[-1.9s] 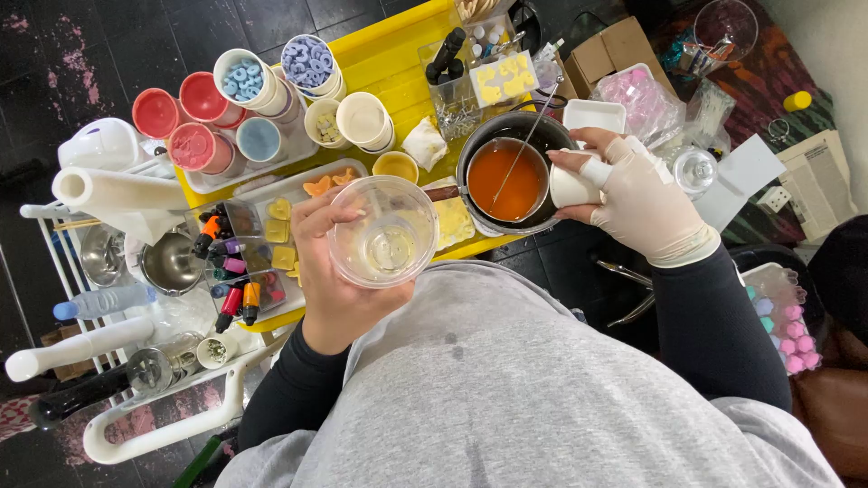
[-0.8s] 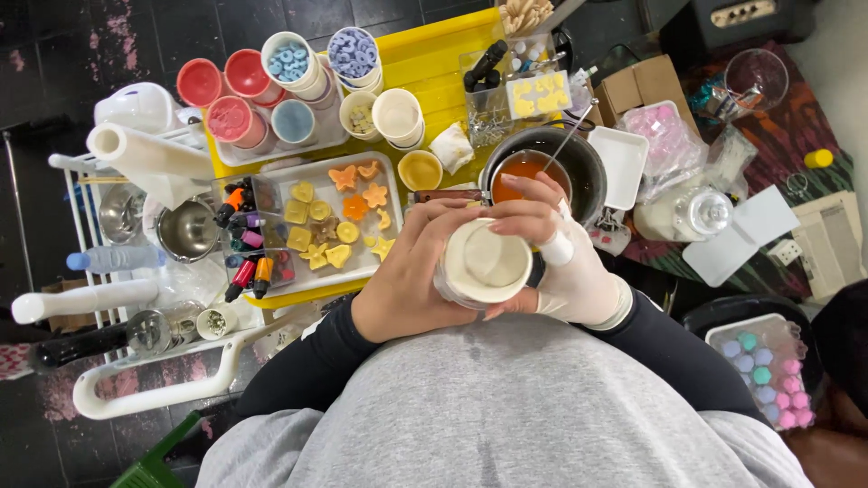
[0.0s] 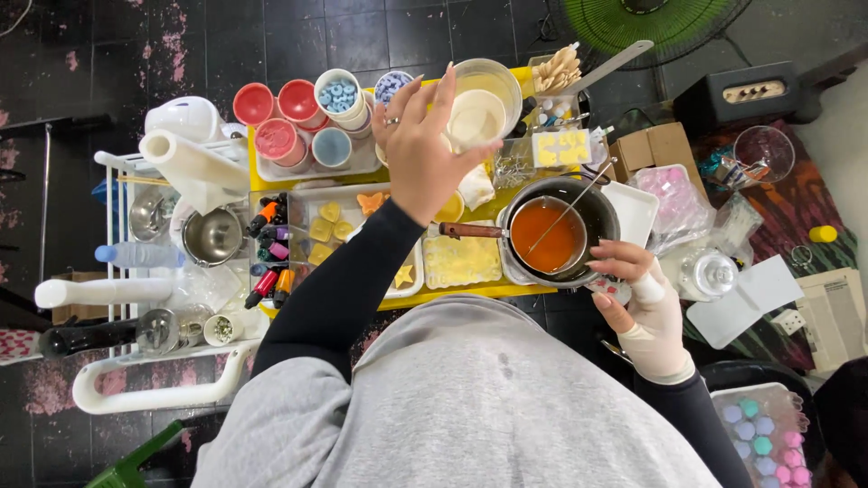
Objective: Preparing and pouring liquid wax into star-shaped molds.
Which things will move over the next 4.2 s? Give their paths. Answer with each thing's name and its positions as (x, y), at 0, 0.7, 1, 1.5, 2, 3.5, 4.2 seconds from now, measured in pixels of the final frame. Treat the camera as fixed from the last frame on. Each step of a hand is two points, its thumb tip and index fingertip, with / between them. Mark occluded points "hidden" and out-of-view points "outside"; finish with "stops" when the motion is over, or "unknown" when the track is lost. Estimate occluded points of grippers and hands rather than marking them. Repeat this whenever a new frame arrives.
clear plastic cup: (483, 98) (505, 97) stops
white paper cup: (476, 119) (505, 109) stops
long metal stirring spoon: (570, 206) (570, 206) (570, 206) (570, 206) (570, 206) (570, 206) (596, 193)
left hand: (499, 147)/(452, 71) (489, 140)/(466, 94) (488, 157)/(469, 95) (461, 199)/(504, 165) (459, 218)/(512, 191) (475, 260)/(490, 219) (464, 237)/(458, 246)
right hand: (591, 295)/(595, 267) (601, 294)/(606, 274) (601, 293)/(604, 273) (567, 258)/(577, 234) (545, 261)/(554, 254) (622, 205)/(638, 209) (617, 162)/(605, 165)

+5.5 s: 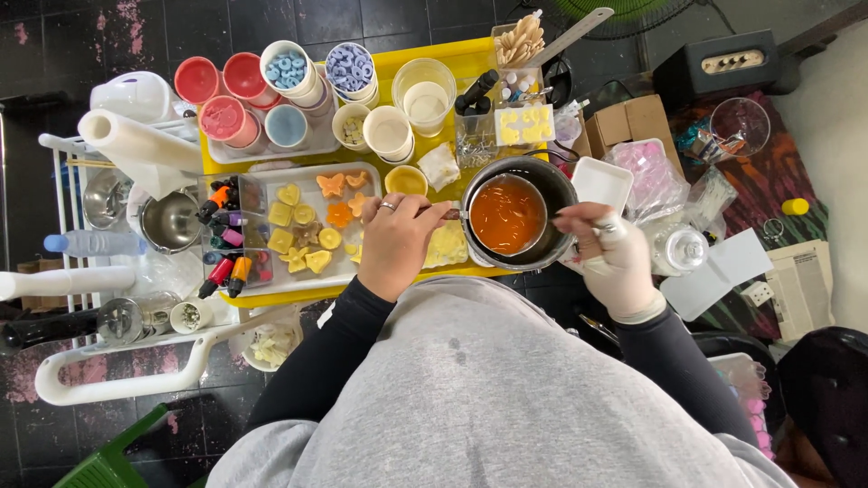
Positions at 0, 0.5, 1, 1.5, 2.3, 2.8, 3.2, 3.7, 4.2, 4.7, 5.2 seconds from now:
long metal stirring spoon: (563, 221) (557, 233) (547, 234) (531, 244) (540, 234) (542, 229) (537, 225) (541, 226) (538, 232) (532, 223) (515, 237)
right hand: (574, 224)/(568, 217) (569, 238)/(560, 233) (549, 241)/(543, 229) (527, 247)/(520, 237) (545, 250)/(541, 230) (554, 244)/(546, 226) (554, 231)/(547, 214) (562, 228)/(553, 218) (559, 236)/(548, 224) (553, 231)/(546, 213) (524, 245)/(518, 230)

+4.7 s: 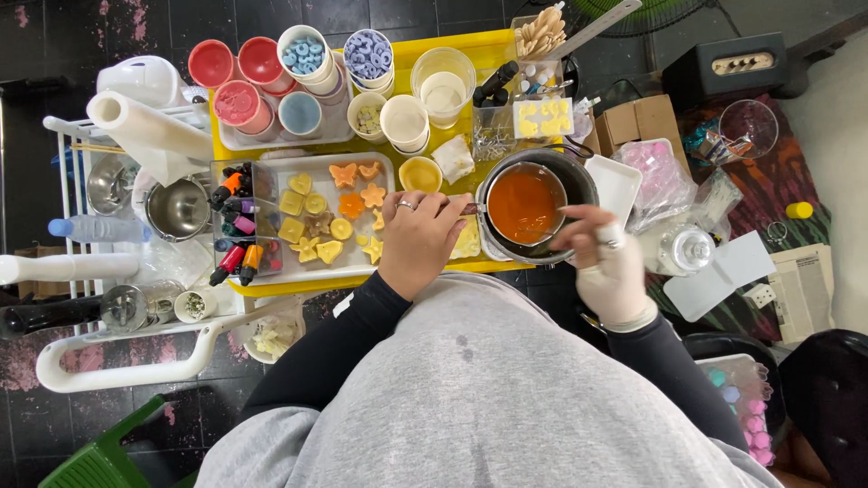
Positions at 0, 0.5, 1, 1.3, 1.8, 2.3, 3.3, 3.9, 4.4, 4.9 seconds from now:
long metal stirring spoon: (566, 224) (550, 239) (538, 235) (569, 224) (561, 227) (557, 232) (557, 227) (558, 224) (558, 224) (567, 219)
right hand: (574, 231)/(569, 213) (545, 244)/(539, 229) (531, 240)/(525, 228) (575, 226)/(567, 213) (563, 233)/(556, 218) (556, 238)/(548, 223) (554, 238)/(550, 220) (558, 223)/(550, 208) (557, 223)/(551, 208) (570, 218)/(564, 205)

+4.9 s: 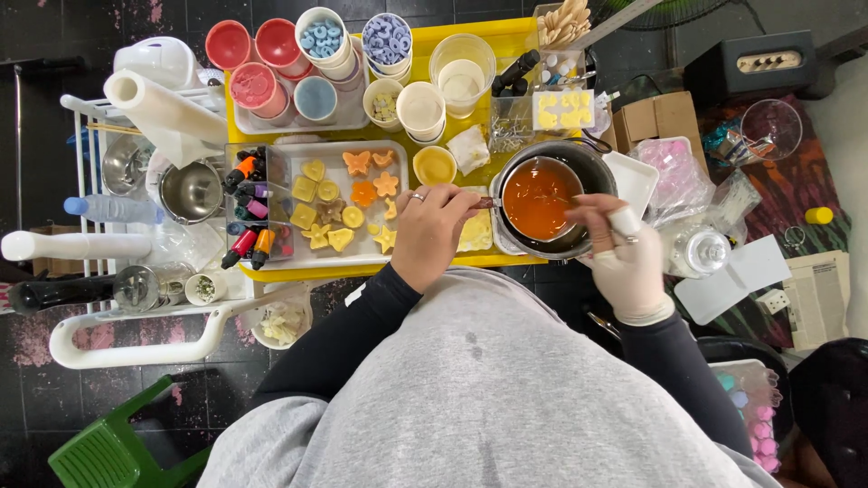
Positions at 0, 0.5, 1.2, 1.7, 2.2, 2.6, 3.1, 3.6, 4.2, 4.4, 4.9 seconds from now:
long metal stirring spoon: (583, 216) (587, 218) (583, 232) (581, 228) (625, 208) (613, 218) (650, 225) (607, 214) (650, 221) (677, 218) (632, 206)
left hand: (475, 212)/(477, 201) (471, 210)/(475, 199) (471, 207)/(477, 193) (469, 208)/(478, 192) (473, 208)/(475, 192) (472, 207)/(474, 195) (469, 206)/(475, 196) (470, 206)/(474, 194) (470, 206)/(476, 196) (471, 207)/(477, 197) (475, 209)/(476, 182)
right hand: (587, 214)/(580, 200) (593, 215)/(584, 201) (583, 237)/(573, 221) (577, 232)/(571, 220) (683, 198)/(660, 186) (650, 203)/(635, 190) (695, 201)/(684, 199) (658, 198)/(638, 188) (685, 203)/(677, 194) (731, 205)/(718, 201) (683, 194)/(666, 186)

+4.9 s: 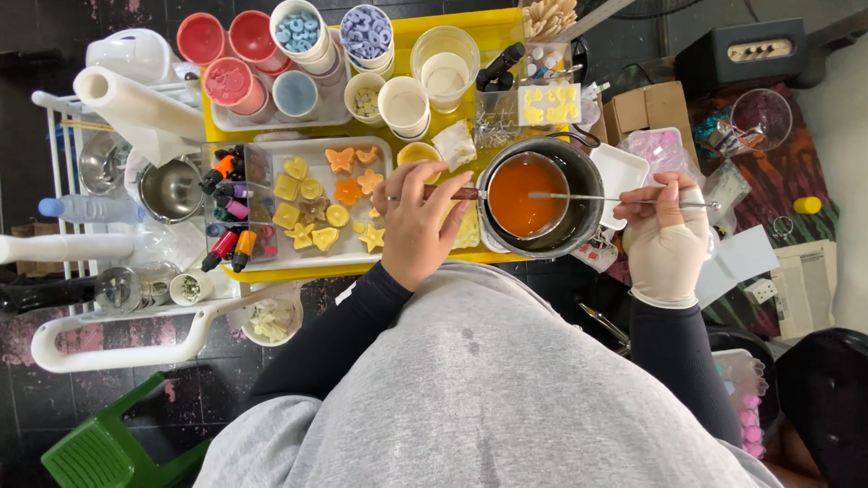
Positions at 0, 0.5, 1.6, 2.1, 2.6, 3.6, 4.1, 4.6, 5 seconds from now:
long metal stirring spoon: (624, 199) (615, 191) (620, 186) (626, 184) (621, 203) (536, 232) (538, 234) (553, 236) (542, 254)
yellow bell-shaped mold: (324, 237) (324, 237) (320, 236) (350, 238) (441, 262) (483, 269) (485, 270) (490, 274) (498, 283)
left hand: (465, 203)/(466, 176) (331, 246)/(314, 236) (329, 250)/(313, 229) (354, 251)/(336, 224) (446, 284)/(430, 235) (492, 298)/(482, 228) (492, 301)/(485, 237) (492, 300)/(480, 233) (488, 304)/(480, 219)
right hand: (675, 186)/(658, 178) (669, 164)/(651, 165) (672, 163)/(654, 166) (681, 163)/(661, 160) (672, 191)/(651, 191) (491, 272)/(509, 249) (493, 271)/(511, 250) (537, 273)/(527, 240) (520, 341)/(497, 260)

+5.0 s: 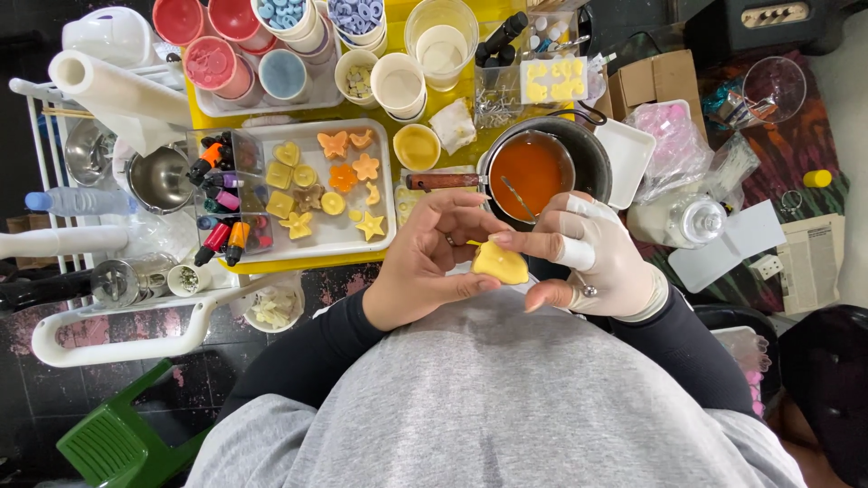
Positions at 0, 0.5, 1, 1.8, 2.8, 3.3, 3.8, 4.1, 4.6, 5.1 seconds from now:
long metal stirring spoon: (545, 232) (574, 228) (568, 219) (577, 217) (561, 217) (556, 217) (563, 209) (604, 203) (638, 192) (637, 194)
yellow bell-shaped mold: (500, 263) (507, 257) (510, 259) (501, 243) (513, 231) (513, 248) (513, 253) (510, 241) (498, 231) (495, 227)
left hand: (491, 286)/(481, 198) (498, 278)/(492, 197) (502, 277)/(495, 198) (500, 270)/(485, 194) (491, 241)/(491, 177) (502, 272)/(509, 185) (504, 287)/(508, 178) (502, 273)/(500, 180) (495, 255)/(483, 178) (496, 258)/(477, 178)
right hand: (525, 322)/(499, 240) (524, 301)/(530, 256) (507, 302)/(505, 237) (520, 281)/(542, 219) (523, 252)/(528, 217) (520, 261)/(524, 226) (527, 262)/(537, 216) (586, 220)/(582, 194) (698, 179)/(683, 165) (703, 189)/(676, 176)

